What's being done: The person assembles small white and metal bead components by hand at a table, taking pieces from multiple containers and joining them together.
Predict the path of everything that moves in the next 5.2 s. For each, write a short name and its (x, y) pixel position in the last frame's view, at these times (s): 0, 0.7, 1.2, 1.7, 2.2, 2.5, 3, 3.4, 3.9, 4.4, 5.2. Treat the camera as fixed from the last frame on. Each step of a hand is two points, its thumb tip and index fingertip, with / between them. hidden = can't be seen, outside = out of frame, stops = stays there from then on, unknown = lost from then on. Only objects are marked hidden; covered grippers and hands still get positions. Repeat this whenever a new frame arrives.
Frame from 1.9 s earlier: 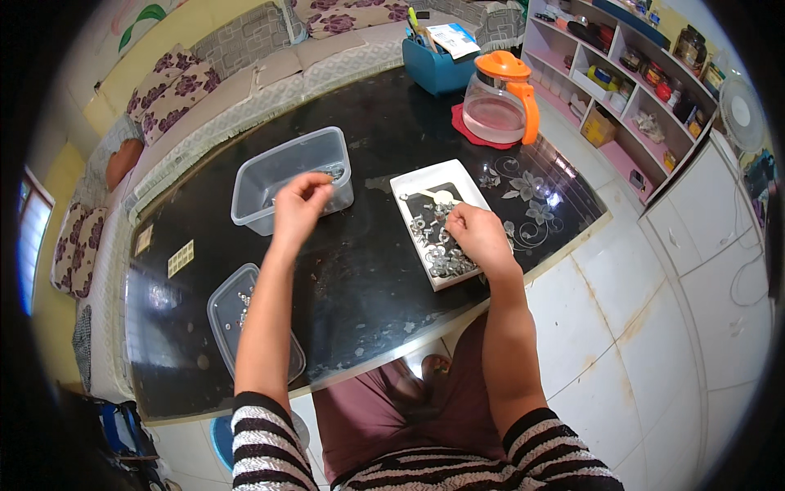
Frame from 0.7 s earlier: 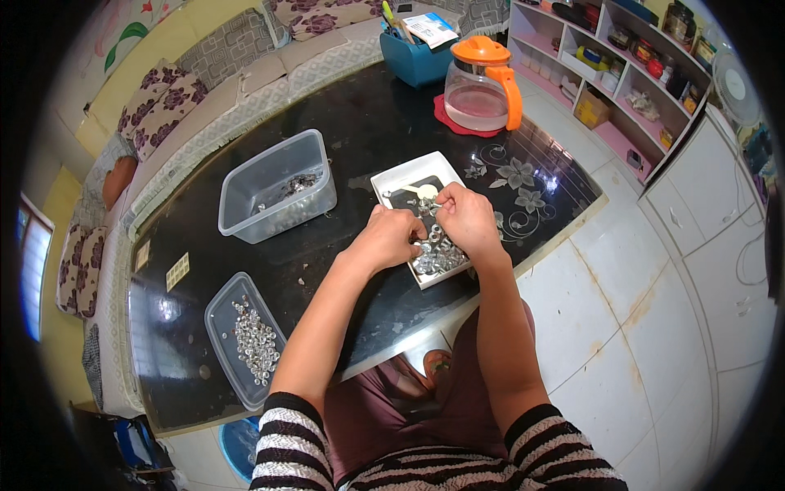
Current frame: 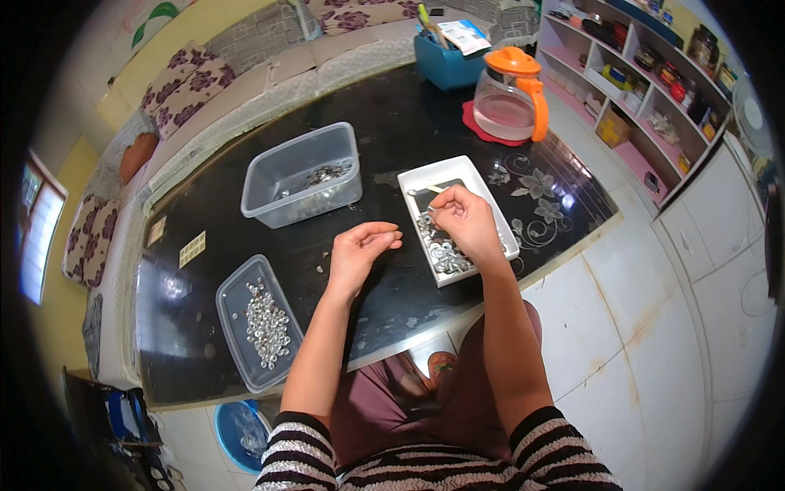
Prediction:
small metal bolt: (434, 209) (342, 263) (335, 269) (330, 277) (338, 274) (343, 266) (356, 262) stops
flat metal washer: hidden (340, 263) (335, 270) (330, 277) (338, 274) (343, 266) (356, 263) (364, 262) hidden hidden (359, 263)
small metal nut: (234, 315) (234, 315) (234, 315) hidden hidden hidden (348, 262) stops
left hand: (391, 236)/(393, 230) (337, 266)/(339, 254) (328, 277)/(327, 262) (239, 314)/(229, 305) (249, 301)/(246, 297) (323, 269)/(322, 258) (350, 263)/(351, 250) stops
right hand: (435, 214)/(434, 207) (343, 266)/(347, 259) (338, 270)/(339, 266) (335, 276)/(335, 273) (342, 274)/(342, 271) (347, 266)/(349, 262) (358, 263)/(360, 257) (365, 262)/(366, 256) (361, 257)/(361, 254) (360, 256)/(361, 256) (360, 255)/(363, 265)

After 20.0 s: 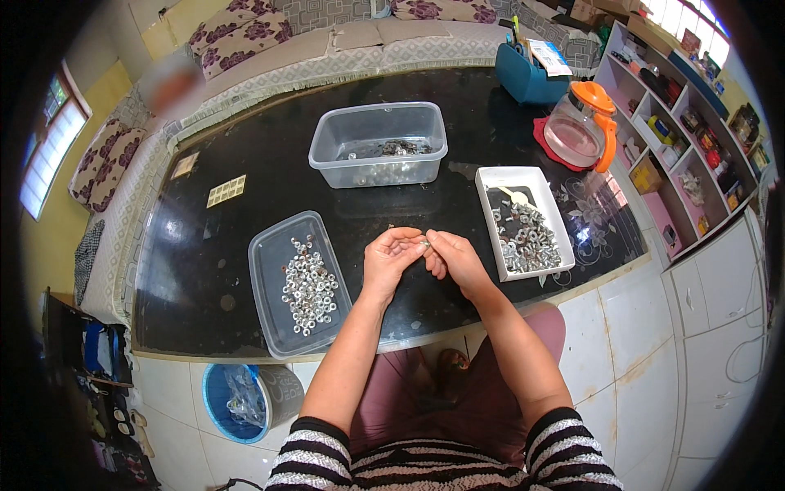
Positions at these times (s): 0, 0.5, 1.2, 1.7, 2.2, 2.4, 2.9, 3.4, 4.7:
left hand: (422, 247)/(418, 234) (423, 248)/(418, 234) (422, 248)/(418, 234) (424, 248)/(422, 235) (427, 249)/(428, 242) (426, 248)/(426, 240) (425, 247)/(426, 241) (427, 249)/(428, 243) (415, 163)/(413, 157)

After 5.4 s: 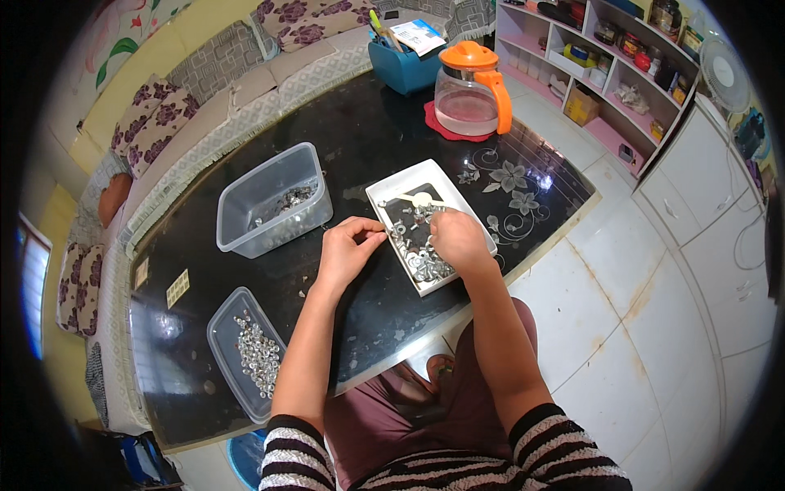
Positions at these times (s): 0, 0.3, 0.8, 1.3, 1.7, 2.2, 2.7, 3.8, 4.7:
small metal bolt: hidden hidden hidden (432, 206) (403, 212) (327, 287) (326, 286) (323, 286) (317, 295)
flat metal washer: hidden hidden hidden hidden (375, 228) (324, 290) (322, 288) (319, 288) (315, 297)
left hand: (383, 236)/(380, 229) (400, 229)/(400, 219) (395, 230)/(397, 225) (402, 231)/(399, 225) (371, 229)/(369, 225) (320, 295)/(315, 284) (318, 294)/(313, 284) (318, 293)/(310, 283) (312, 305)/(304, 293)
right hand: (442, 233)/(438, 230) (442, 230)/(441, 228) (442, 216)/(441, 213) (443, 213)/(440, 207) (409, 219)/(404, 210) (333, 289)/(327, 281) (330, 288)/(327, 279) (327, 287)/(325, 283) (322, 296)/(319, 290)

